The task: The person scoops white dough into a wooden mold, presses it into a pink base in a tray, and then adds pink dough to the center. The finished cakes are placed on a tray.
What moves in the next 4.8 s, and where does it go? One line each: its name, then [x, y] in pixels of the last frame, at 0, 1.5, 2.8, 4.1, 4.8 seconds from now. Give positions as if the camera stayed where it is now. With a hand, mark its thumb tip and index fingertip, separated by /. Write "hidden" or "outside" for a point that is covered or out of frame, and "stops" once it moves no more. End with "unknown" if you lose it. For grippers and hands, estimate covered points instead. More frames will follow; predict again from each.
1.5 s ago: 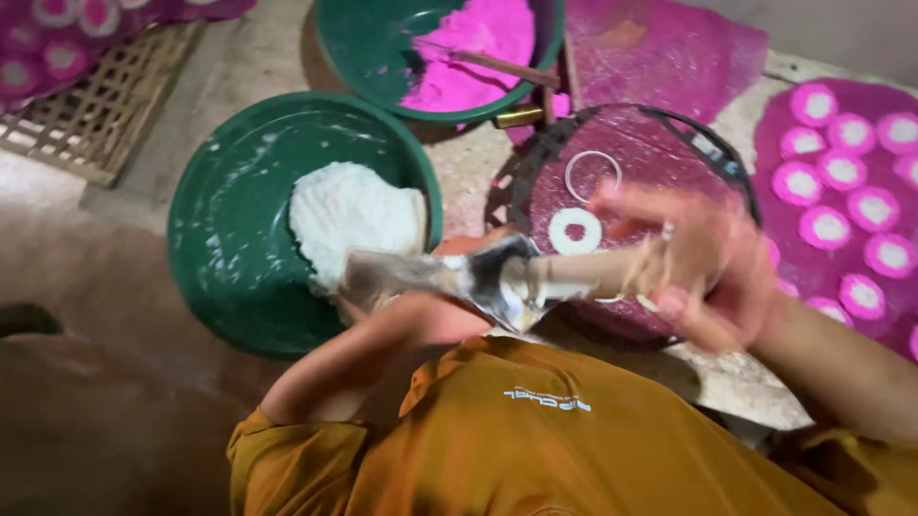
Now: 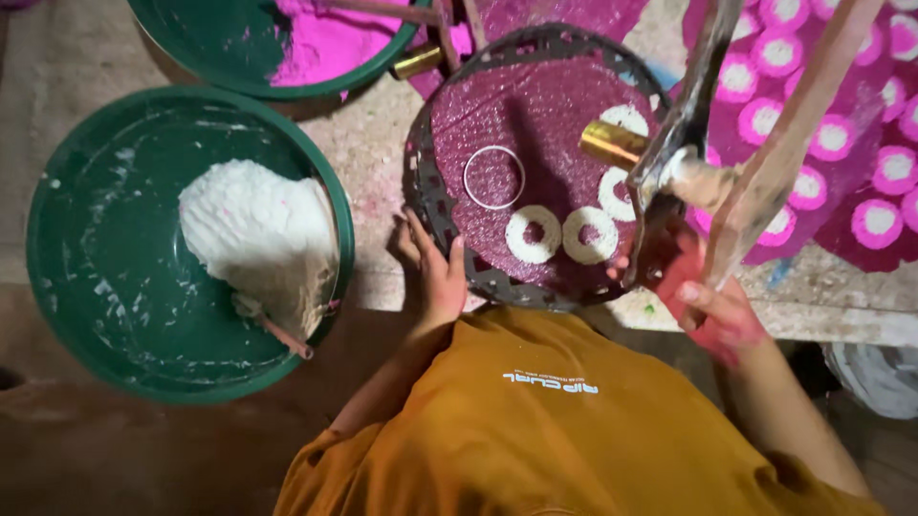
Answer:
wooden dough press with brass nozzle: [696, 175] [469, 175] [624, 172] [652, 210] [596, 172]
left hand: [459, 241]/[408, 213] [338, 115]/[363, 104] [475, 195]/[456, 127] [571, 81]/[634, 85] [515, 90]/[524, 109]
right hand: [683, 297]/[645, 220] [528, 187]/[543, 230] [679, 197]/[645, 229] [703, 238]/[664, 267] [640, 188]/[651, 220]

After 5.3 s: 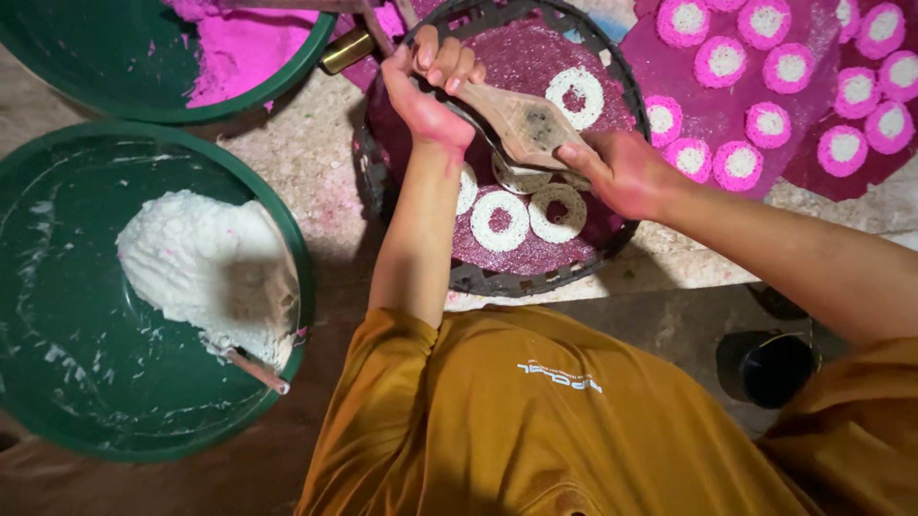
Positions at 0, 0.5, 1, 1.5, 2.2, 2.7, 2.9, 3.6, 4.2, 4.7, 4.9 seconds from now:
wooden dough press with brass nozzle: [524, 136] [675, 117] [794, 177] [565, 336] outside outside outside outside [73, 435] [90, 414] [65, 413]
thin white guide ring: [522, 163] [523, 165] [516, 135] [430, 96] stops
wooden-handled dough spatula: [250, 365] [250, 365] [250, 365] [250, 365] [250, 365] [250, 365] [232, 360] [229, 322] [180, 341] [194, 332] [192, 334]
left hand: [403, 46]/[423, 69] [531, 133]/[518, 93] [533, 182]/[522, 82] [567, 297]/[580, 275] [294, 514]/[303, 464] outside/[4, 509] [14, 495]/outside [19, 486]/outside [133, 414]/[60, 396] [172, 416]/[63, 398] [125, 404]/[48, 393]
right hand: [563, 146]/[576, 157] [735, 140]/[715, 184] [845, 239]/[739, 244] [652, 386]/[658, 295] outside/[487, 480] outside [155, 445]/[159, 410] [187, 382]/[175, 397] [103, 435]/[74, 420] [120, 465]/[87, 456] [173, 453]/[132, 443]

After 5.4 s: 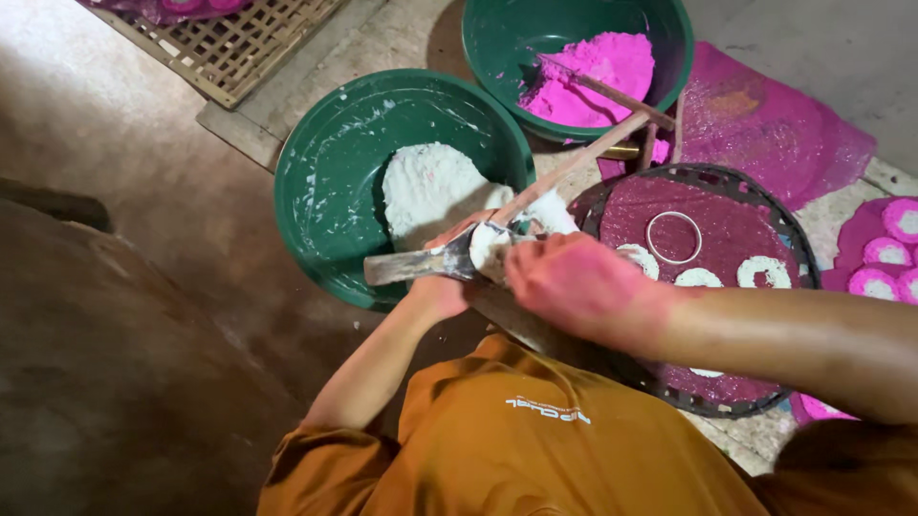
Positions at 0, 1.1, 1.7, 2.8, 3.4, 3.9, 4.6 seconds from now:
wooden dough press with brass nozzle: [485, 241] [415, 167] [404, 155] [340, 172] [631, 302] [766, 360] outside
wooden-handled dough spatula: [516, 244] [493, 228] [509, 226] [477, 224] [476, 252] [475, 276] [475, 276]
left hand: [506, 272]/[503, 216] [438, 171]/[399, 129] [426, 158]/[353, 95] [367, 212]/[359, 170] [604, 323]/[618, 294] [702, 381]/[760, 351] [623, 227]/[621, 214]
right hand: [537, 266]/[526, 250] [508, 246]/[490, 208] [530, 235]/[509, 209] [505, 233]/[483, 202] [783, 322]/[800, 227] [790, 408]/[897, 324] [835, 472]/[856, 432]

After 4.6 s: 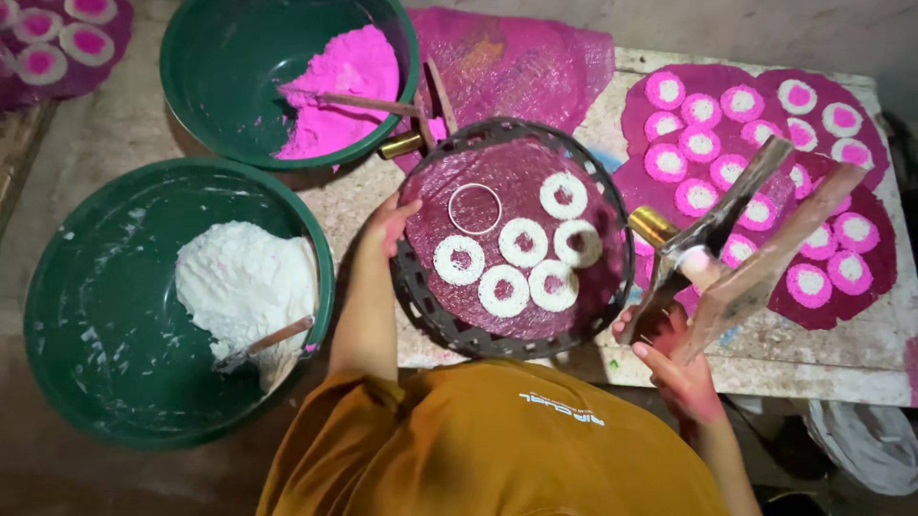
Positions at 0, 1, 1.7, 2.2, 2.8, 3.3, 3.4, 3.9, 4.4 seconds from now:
wooden dough press with brass nozzle: [703, 269] [660, 265] [515, 303] [472, 252] [473, 241] [519, 263] [573, 252] [658, 263] [668, 277]
thin white guide ring: [475, 208] [474, 274] [472, 287] [472, 287] [472, 287] [472, 287] [472, 287] [479, 257] [493, 233]
left hand: [422, 202]/[419, 186] [456, 305]/[462, 295] [407, 211]/[460, 181] [360, 202]/[383, 199] [385, 175]/[398, 185] [417, 211]/[441, 203] [453, 221]/[468, 200] [479, 290]/[463, 215] [498, 249]/[483, 188]
right hand: [636, 351]/[641, 307] [612, 352]/[616, 303] [582, 312]/[542, 354] [532, 262]/[532, 302] [514, 260]/[526, 275] [575, 274]/[589, 299] [622, 270]/[619, 298] [718, 313]/[643, 315] [718, 331]/[651, 313]

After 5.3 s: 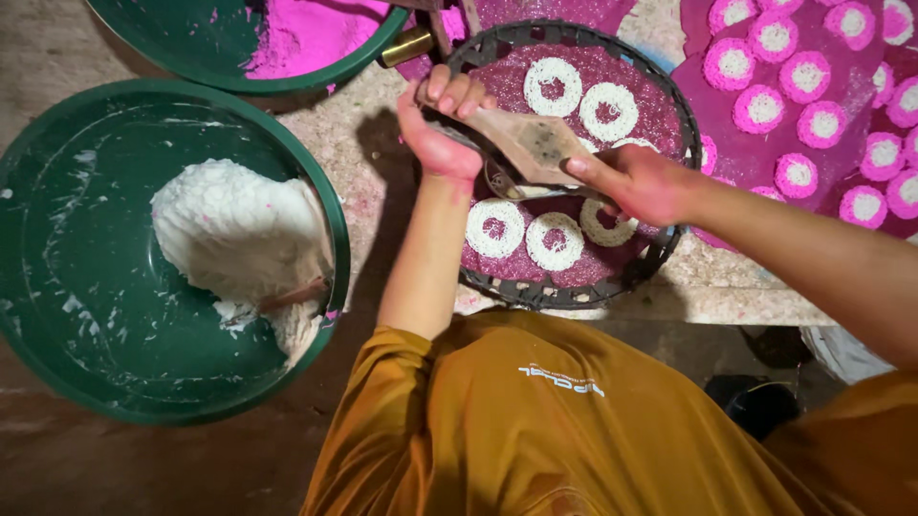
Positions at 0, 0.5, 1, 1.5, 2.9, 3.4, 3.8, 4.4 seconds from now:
wooden dough press with brass nozzle: [528, 151] [520, 131] [583, 117] [722, 155] outside [88, 507] outside [5, 477]
thin white guide ring: [512, 172] [512, 172] [512, 172] [527, 166] [450, 88] stops
wooden-handled dough spatula: [287, 300] [287, 300] [287, 300] [287, 300] [287, 300] [287, 300] [203, 329] [176, 318]
left hand: [414, 79]/[433, 101] [403, 46]/[422, 73] [455, 64]/[490, 63] [539, 195]/[502, 113] outside/[387, 483] outside/[137, 506] [40, 440]/[7, 441] [31, 438]/outside
right hand: [572, 163]/[593, 186] [554, 151]/[568, 146] [633, 135]/[666, 156] [771, 208]/[704, 201] outside/[506, 489] [67, 342]/outside [208, 349]/[198, 341] [156, 341]/[130, 341]

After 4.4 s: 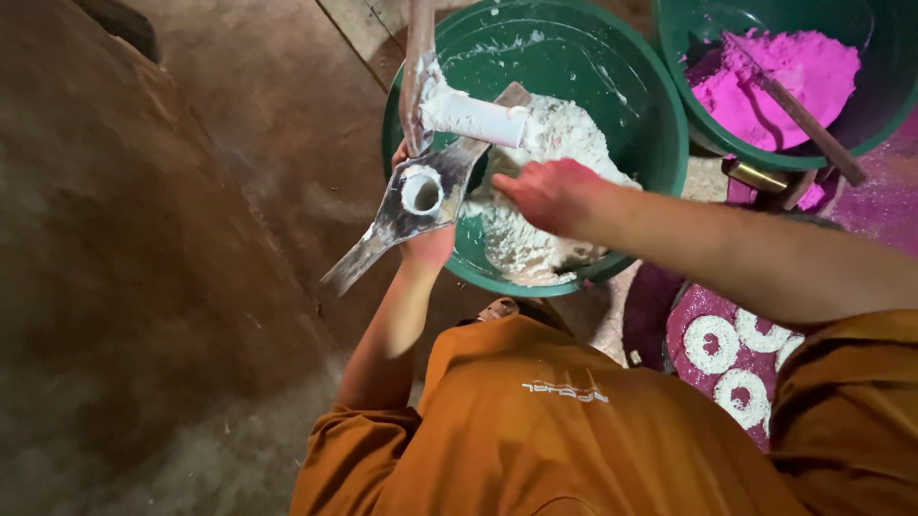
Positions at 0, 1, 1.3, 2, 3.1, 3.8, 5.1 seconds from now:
wooden dough press with brass nozzle: [423, 172] [511, 169] [607, 183] [634, 208] [595, 113] [529, 58] [900, 500]
wooden-handled dough spatula: [509, 193] [636, 225] [686, 185] [663, 239] [658, 188] [650, 214] [681, 307]
left hand: [460, 171]/[430, 139] [537, 184]/[528, 146] [625, 215]/[626, 151] [632, 233]/[662, 185] [627, 114]/[597, 46] [564, 91]/[516, 14] [846, 495]/[868, 472]
right hand: [528, 199]/[508, 180] [706, 258]/[665, 230] [788, 225]/[741, 203] [741, 278]/[727, 251] [676, 228]/[682, 174] [667, 242]/[653, 207] outside

